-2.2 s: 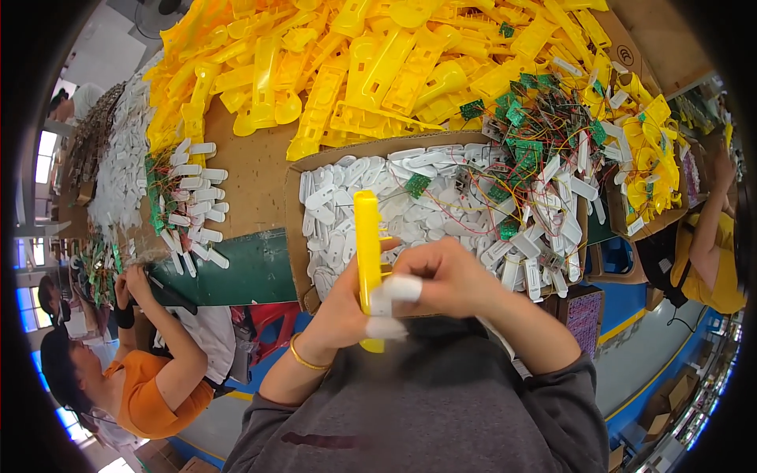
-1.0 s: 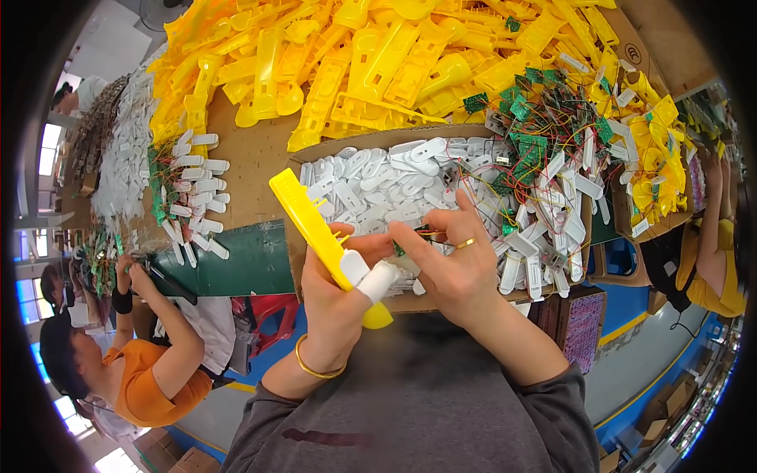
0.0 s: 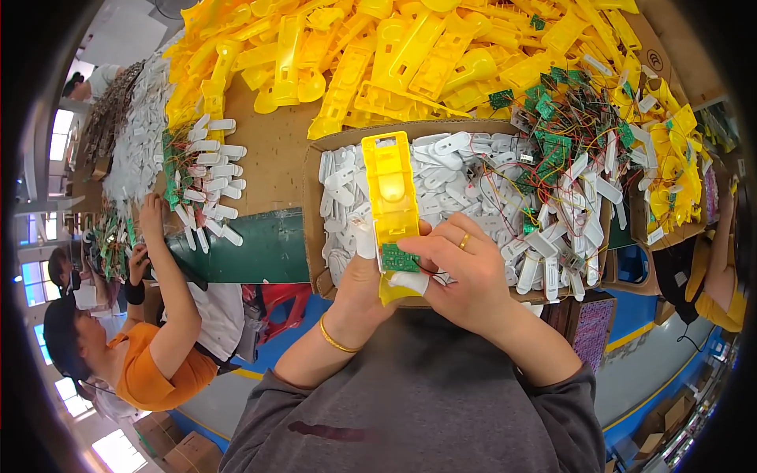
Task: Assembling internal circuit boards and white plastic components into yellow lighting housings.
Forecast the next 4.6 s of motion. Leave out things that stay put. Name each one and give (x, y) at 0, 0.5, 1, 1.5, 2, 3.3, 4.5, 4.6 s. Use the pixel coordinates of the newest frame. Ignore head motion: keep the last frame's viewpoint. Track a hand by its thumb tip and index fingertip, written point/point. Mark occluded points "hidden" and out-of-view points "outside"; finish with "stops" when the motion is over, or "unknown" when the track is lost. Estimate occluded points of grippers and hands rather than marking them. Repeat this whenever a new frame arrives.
yellow plastic housing: (394, 215) (418, 211) (445, 212) (454, 211) (525, 152) hidden hidden hidden
yellow plastic housing: (414, 51) (414, 51) (414, 51) (414, 51) (414, 51) (289, 47) (351, 238) (348, 238)
green circuit board with wires: (400, 258) (413, 249) (428, 251) (461, 228) (496, 203) hidden hidden hidden
white plastic piece: (375, 250) (395, 233) (416, 244) (423, 243) (471, 190) hidden hidden hidden
white plastic piece: hidden hidden hidden hidden hidden (471, 221) (364, 260) (365, 262)
left hand: (357, 225)/(417, 214) (405, 246)/(415, 211) (422, 259)/(421, 210) (427, 258)/(431, 211) (432, 234)/(419, 151) (336, 79)/(320, 56) (396, 276)/(382, 239) (395, 275)/(380, 238)
right hand: (410, 267)/(410, 246) (429, 263)/(428, 236) (430, 254)/(421, 231) (432, 257)/(424, 233) (508, 196)/(503, 162) (487, 225)/(475, 211) (499, 186)/(474, 163) (501, 186)/(478, 161)

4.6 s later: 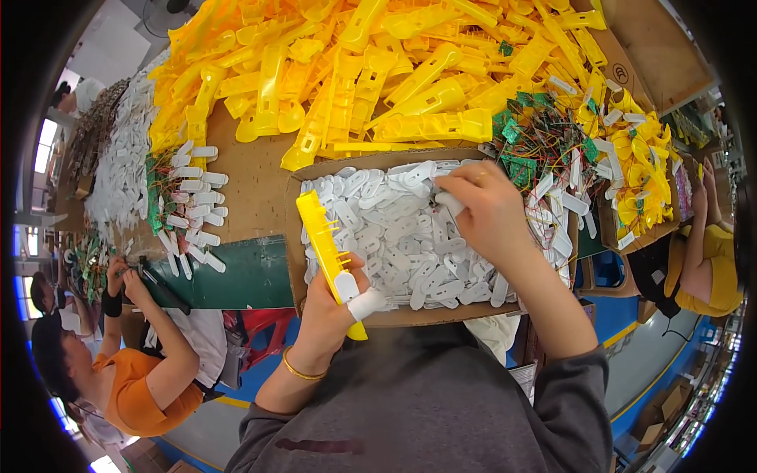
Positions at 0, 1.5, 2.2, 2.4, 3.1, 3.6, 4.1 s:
yellow plastic housing: (330, 264) (372, 230) (383, 227) (397, 227) (440, 231) (663, 157) hidden
green circuit board with wires: (438, 199) (380, 267) (391, 267) (394, 256) (421, 269) (661, 150) hidden
white plastic piece: (347, 286) (357, 266) (371, 253) (376, 249) (403, 265) hidden hidden
left hand: (374, 297)/(359, 263) (341, 246)/(387, 229) (366, 251)/(391, 228) (383, 257)/(387, 224) (406, 282)/(406, 233) (337, 208)/(339, 181) (332, 86)/(342, 75)
right hand: (470, 209)/(448, 187) (393, 278)/(388, 256) (414, 273)/(392, 257) (411, 273)/(399, 250) (415, 278)/(405, 260) (658, 159)/(650, 148) (475, 272)/(468, 255)

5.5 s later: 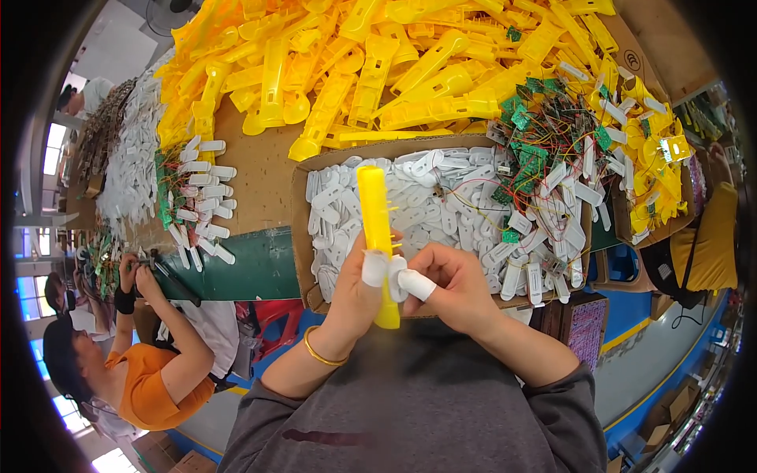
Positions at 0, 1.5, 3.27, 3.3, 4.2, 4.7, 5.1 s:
yellow plastic housing: (378, 245) (337, 232) (422, 221) (422, 222) (413, 212) (399, 210) (393, 208)
white plastic piece: (397, 278) (348, 245) (392, 250) (392, 251) (389, 239) (379, 238) (376, 240)
left hand: (382, 246)/(397, 234) (373, 241)/(372, 224) (397, 272)/(411, 216) (397, 273)/(413, 218) (400, 259)/(405, 213) (394, 257)/(392, 209) (392, 259)/(389, 218)
right hand: (401, 277)/(404, 280) (416, 274)/(411, 240) (417, 273)/(403, 243) (417, 273)/(403, 244) (416, 260)/(416, 222) (419, 265)/(421, 240) (417, 263)/(420, 241)

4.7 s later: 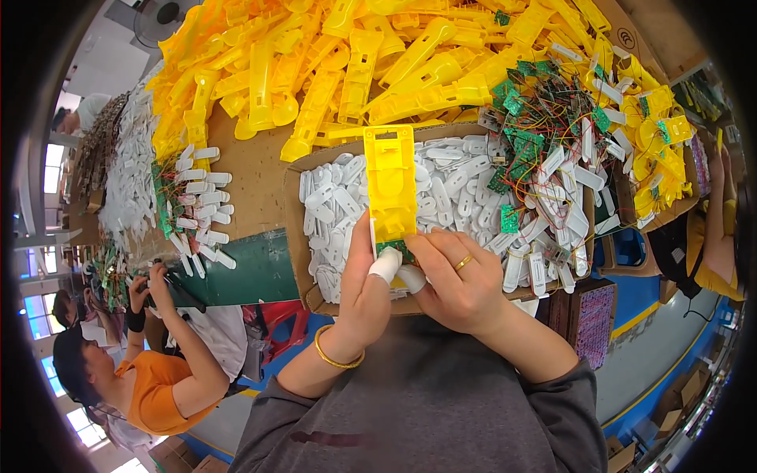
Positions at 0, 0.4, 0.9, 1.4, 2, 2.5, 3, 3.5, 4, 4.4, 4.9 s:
yellow plastic housing: (392, 206) (385, 205) (417, 215) (478, 165) hidden hidden hidden hidden hidden hidden hidden
yellow plastic housing: (311, 112) (311, 112) (311, 112) (311, 112) (282, 96) (315, 219) (402, 234) (355, 253) (302, 257) (267, 263) (356, 227)
green circuit board with wires: (394, 251) (390, 249) (404, 264) (460, 218) hidden hidden hidden hidden hidden hidden hidden
green circuit board with wires: hidden hidden hidden hidden hidden hidden hidden (477, 182) (383, 254) (331, 265) (378, 266)
white plastic piece: (373, 236) (370, 239) (391, 255) (446, 206) hidden hidden hidden hidden hidden hidden hidden
white plastic piece: hidden hidden hidden hidden hidden hidden (413, 267) (367, 274) (331, 275) (294, 272) (352, 261)
left hand: (388, 255)/(384, 205) (386, 256)/(382, 215) (403, 271)/(396, 223) (413, 253)/(399, 184) (314, 131)/(296, 119) (299, 210)/(337, 192) (403, 238)/(416, 215) (402, 292)/(382, 235) (368, 277)/(333, 230) (325, 271)/(295, 241) (323, 228)/(374, 214)
right hand: (414, 261)/(414, 236) (413, 259)/(413, 237) (412, 266)/(399, 237) (484, 198)/(472, 174) (543, 199)/(534, 176) (415, 220)/(395, 216) (416, 260)/(418, 257) (501, 187)/(477, 168) (412, 252)/(378, 226) (370, 273)/(334, 236) (390, 279)/(390, 254)

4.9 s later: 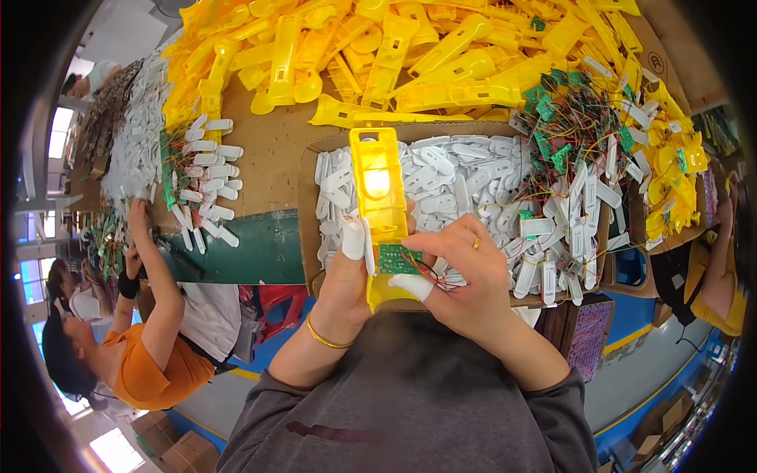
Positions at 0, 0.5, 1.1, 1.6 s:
yellow plastic housing: (382, 215) (398, 207) (430, 203) (462, 214)
green circuit board with wires: (399, 259) (400, 257) (412, 244) (425, 254)
white plastic piece: (369, 251) (377, 248) (396, 228) (419, 243)
left hand: (343, 213)/(396, 203) (368, 223)/(404, 212) (409, 255)/(414, 199) (421, 260)/(425, 217)
right hand: (408, 274)/(413, 248) (428, 265)/(412, 249) (434, 263)/(439, 230) (433, 252)/(427, 229)

